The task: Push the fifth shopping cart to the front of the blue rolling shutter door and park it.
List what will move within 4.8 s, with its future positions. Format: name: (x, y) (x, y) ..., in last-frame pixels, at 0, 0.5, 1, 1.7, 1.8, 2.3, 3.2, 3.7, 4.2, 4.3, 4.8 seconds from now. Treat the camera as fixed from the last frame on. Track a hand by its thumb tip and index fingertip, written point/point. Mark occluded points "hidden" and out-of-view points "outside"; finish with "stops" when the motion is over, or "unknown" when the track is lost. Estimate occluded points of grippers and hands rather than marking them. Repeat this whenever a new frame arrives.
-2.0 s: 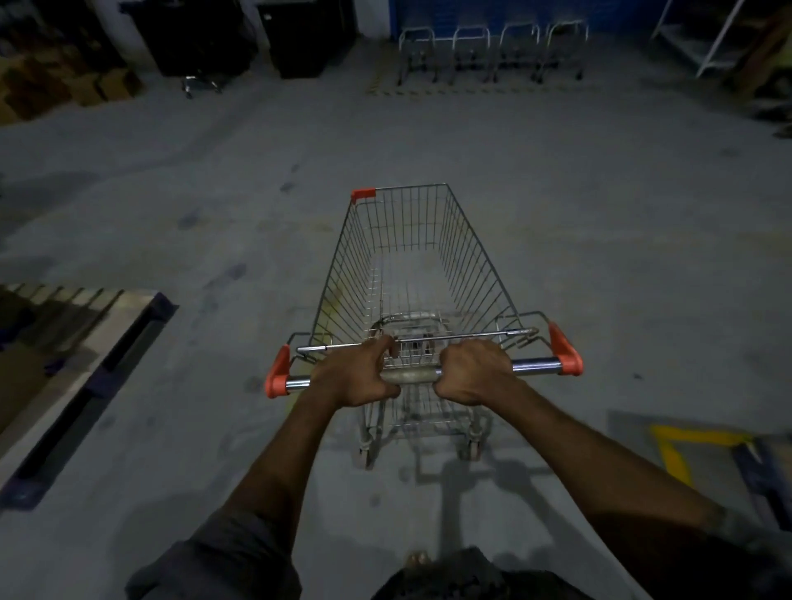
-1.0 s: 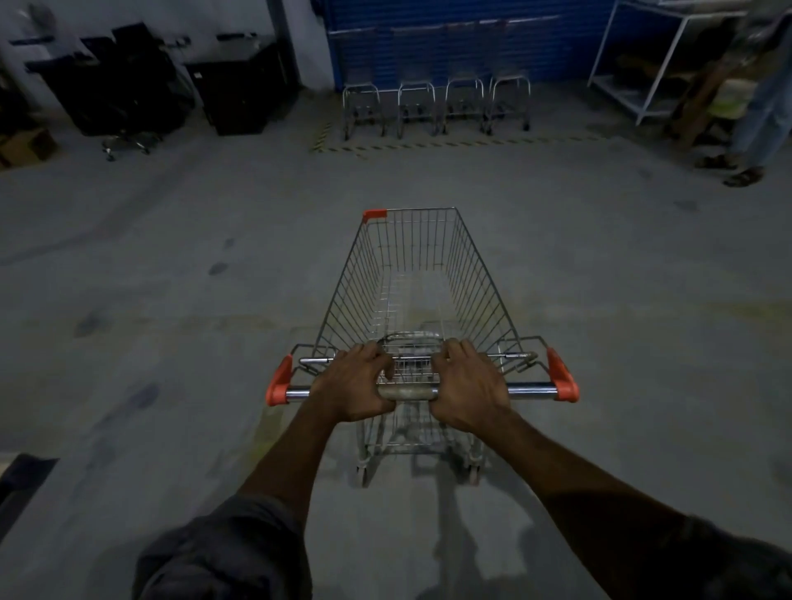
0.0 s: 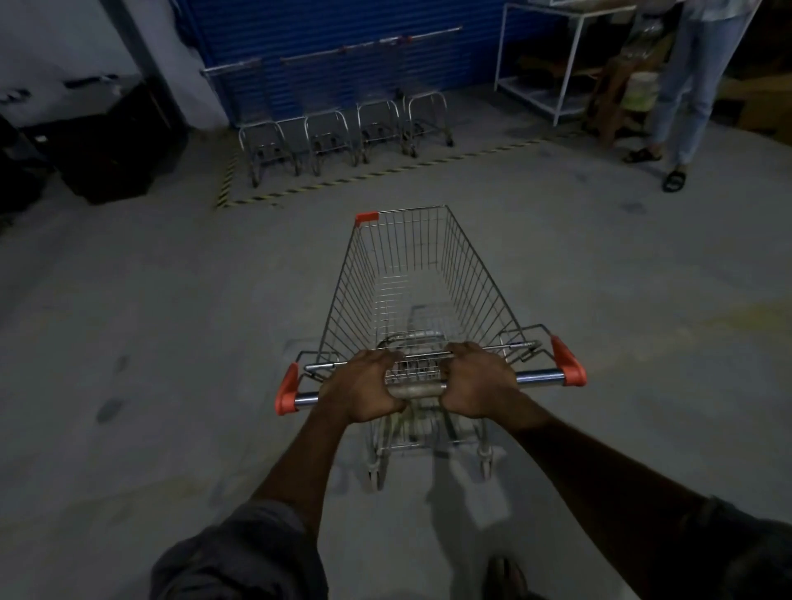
wire shopping cart with red handle ends: (415, 315) (427, 217) (433, 164) (443, 117) (445, 112) (460, 88) (473, 56) (482, 45) (497, 34) (499, 33) (506, 26)
left hand: (405, 407)/(402, 351) (410, 276)/(409, 251) (423, 216)/(421, 196) (436, 151)/(434, 143) (441, 144)/(438, 139) (452, 116)/(453, 105) (459, 78)/(459, 74) (471, 61)/(470, 60) (490, 51)/(489, 47) (493, 49)/(492, 46) (501, 43)/(501, 36)
right hand: (442, 394)/(446, 376) (440, 270)/(446, 263) (445, 210)/(457, 210) (450, 152)/(456, 154) (457, 148)/(463, 149) (467, 120)/(475, 118) (470, 79)/(474, 80) (480, 65)/(483, 62) (498, 54)/(500, 53) (501, 52)/(503, 53) (513, 41)/(515, 46)

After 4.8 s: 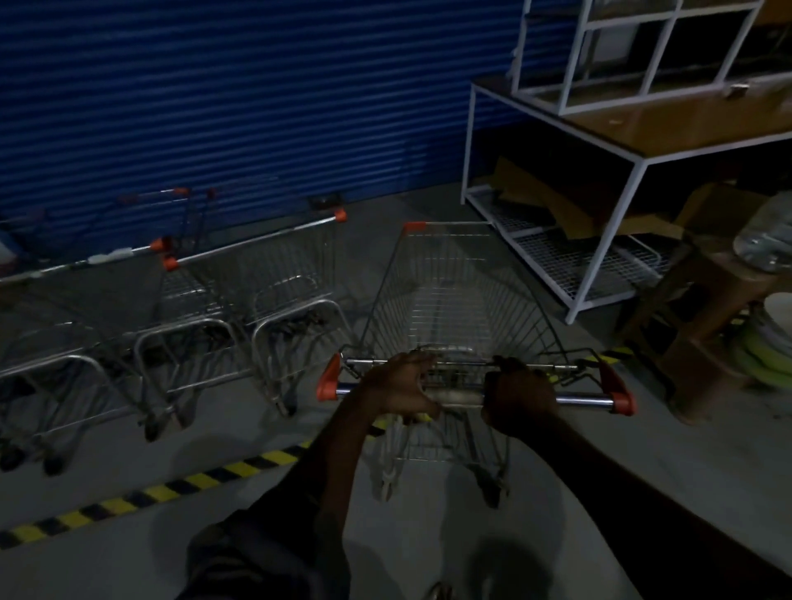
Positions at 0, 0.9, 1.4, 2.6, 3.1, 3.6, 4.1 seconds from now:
wire shopping cart with red handle ends: (455, 334) (463, 212) (425, 187) (405, 173) (392, 172) (374, 180) (381, 188)
wire shopping cart with red handle ends: (275, 291) (275, 291) (275, 291) (275, 291) (266, 258) (274, 262) (282, 254)
left hand: (437, 411)/(438, 352) (446, 260)/(439, 246) (410, 232)/(406, 227) (404, 212)/(406, 200) (313, 208)/(309, 214) (303, 226)/(294, 227) (308, 219)/(301, 221)
right hand: (484, 406)/(493, 402) (484, 268)/(483, 253) (430, 217)/(438, 218) (420, 191)/(425, 200) (343, 220)/(339, 201) (329, 225)/(336, 219) (352, 227)/(368, 209)

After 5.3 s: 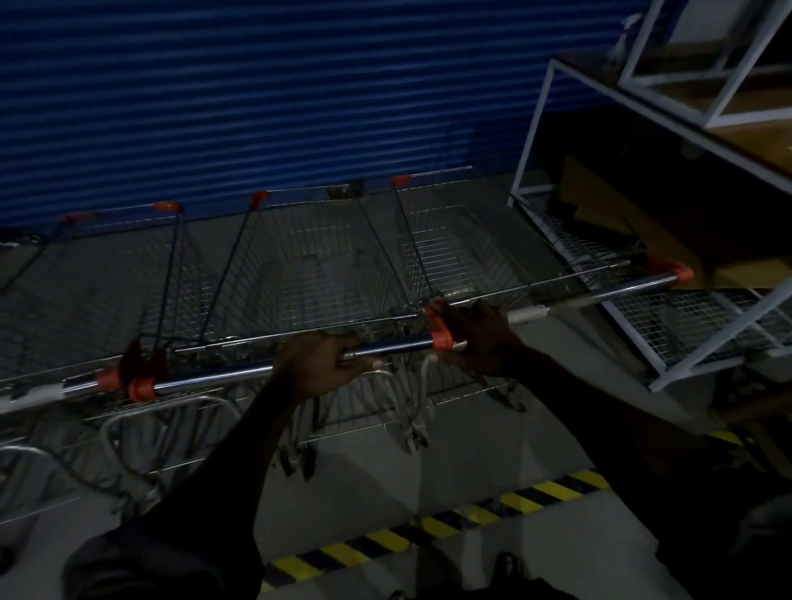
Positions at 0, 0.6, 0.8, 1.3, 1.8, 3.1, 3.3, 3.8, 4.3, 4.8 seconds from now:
wire shopping cart with red handle ends: (483, 278) (479, 279) (481, 278) (482, 280) (487, 279) (504, 277) (498, 279) (507, 267) stops
wire shopping cart with red handle ends: (316, 309) (311, 303) (310, 305) (310, 307) (316, 305) (322, 313) (317, 311) (276, 327) (256, 315) (200, 316)
wire shopping cart with red handle ends: (80, 332) (80, 332) (80, 332) (80, 332) (80, 332) (80, 332) (80, 332) (80, 332) (50, 346) (39, 343)
left hand: (376, 362)/(354, 346) (377, 356)/(356, 338) (376, 358)/(356, 339) (378, 364)/(358, 345) (464, 349)/(436, 304) (457, 355)/(429, 316) (438, 366)/(421, 328) (238, 430)/(241, 378) (101, 378)/(107, 363) outside/(1, 395)
right hand: (431, 356)/(435, 304) (426, 348)/(430, 297) (426, 352)/(430, 300) (427, 360)/(432, 302) (450, 355)/(445, 316) (470, 365)/(455, 340) (466, 374)/(454, 322) (280, 429)/(258, 369) (144, 407)/(137, 348) (41, 413)/(48, 387)

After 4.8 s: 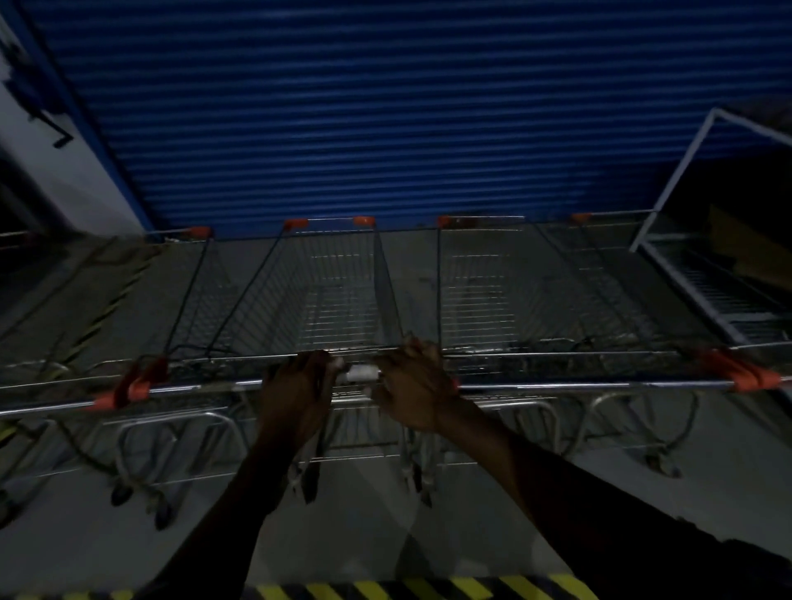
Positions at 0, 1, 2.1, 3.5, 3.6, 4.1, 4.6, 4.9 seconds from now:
wire shopping cart with red handle ends: (514, 324) (496, 335) (511, 333) (523, 324) stops
wire shopping cart with red handle ends: (316, 328) (327, 335) (311, 338) (216, 364) (199, 363) (184, 350) (198, 348) (216, 343)
wire shopping cart with red handle ends: (111, 334) (111, 334) (111, 334) (46, 360) (44, 359) (56, 355) (70, 347) (74, 344)
left hand: (333, 363)/(324, 368) (319, 393)/(309, 383) (334, 402)/(324, 386) (63, 423)/(54, 391) (39, 432)/(32, 401) outside/(22, 406) (0, 423)/(35, 399) (44, 426)/(93, 388)
right hand: (370, 390)/(364, 368) (396, 399)/(426, 365) (409, 411)/(429, 362) (95, 446)/(103, 394) (69, 447)/(78, 396) (74, 422)/(78, 403) (89, 421)/(131, 375) (107, 435)/(163, 378)

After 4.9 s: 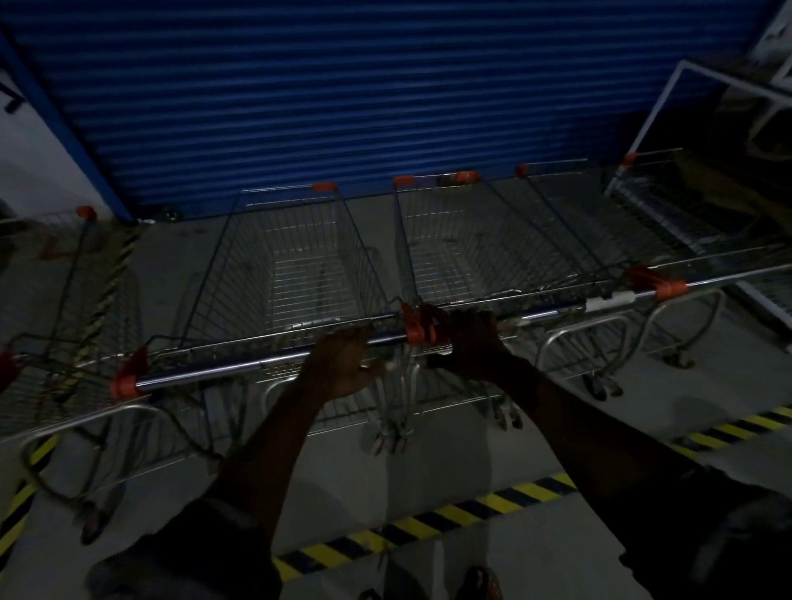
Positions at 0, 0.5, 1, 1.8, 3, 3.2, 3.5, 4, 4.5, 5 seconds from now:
wire shopping cart with red handle ends: (291, 303) (300, 294) (307, 293) (303, 296) (318, 302) stops
wire shopping cart with red handle ends: (31, 322) (31, 322) (31, 322) (31, 322) (31, 322) (31, 322) (31, 322) outside outside outside
left hand: (395, 358)/(372, 331) (417, 346)/(414, 324) (418, 346)/(419, 325) (436, 343)/(425, 317) (111, 461)/(110, 421) (45, 465)/(43, 426) outside outside outside outside
right hand: (420, 365)/(432, 313) (445, 367)/(427, 319) (455, 368)/(432, 325) (454, 354)/(437, 326) (195, 444)/(170, 404) (120, 448)/(96, 402) (28, 412)/(29, 373) outside outside/(7, 390) (12, 420)/(19, 380)

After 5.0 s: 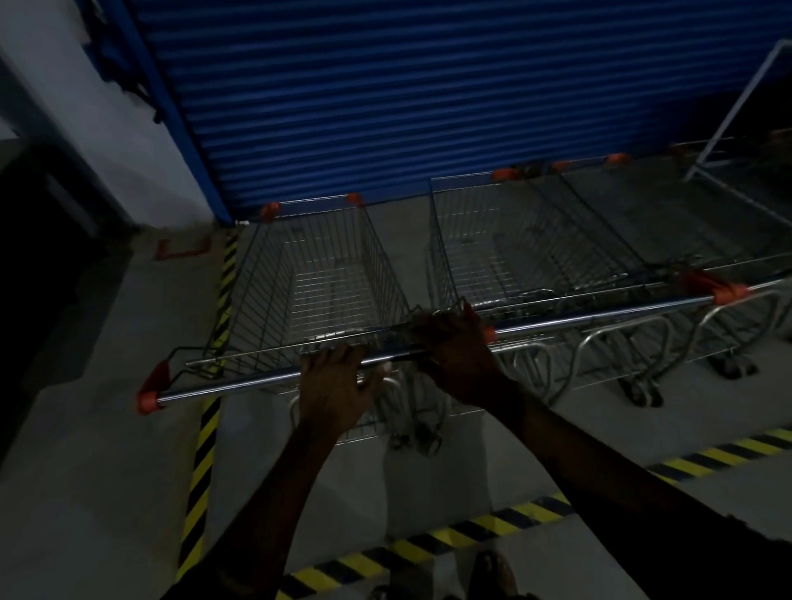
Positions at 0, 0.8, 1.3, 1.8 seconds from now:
wire shopping cart with red handle ends: (309, 315) (366, 303) stops
left hand: (383, 367)/(364, 355) (472, 349)/(466, 311) (466, 348)/(460, 320) (473, 350)/(462, 320)
right hand: (416, 364)/(414, 330) (497, 366)/(495, 334) (488, 346)/(492, 335) (492, 351)/(494, 336)

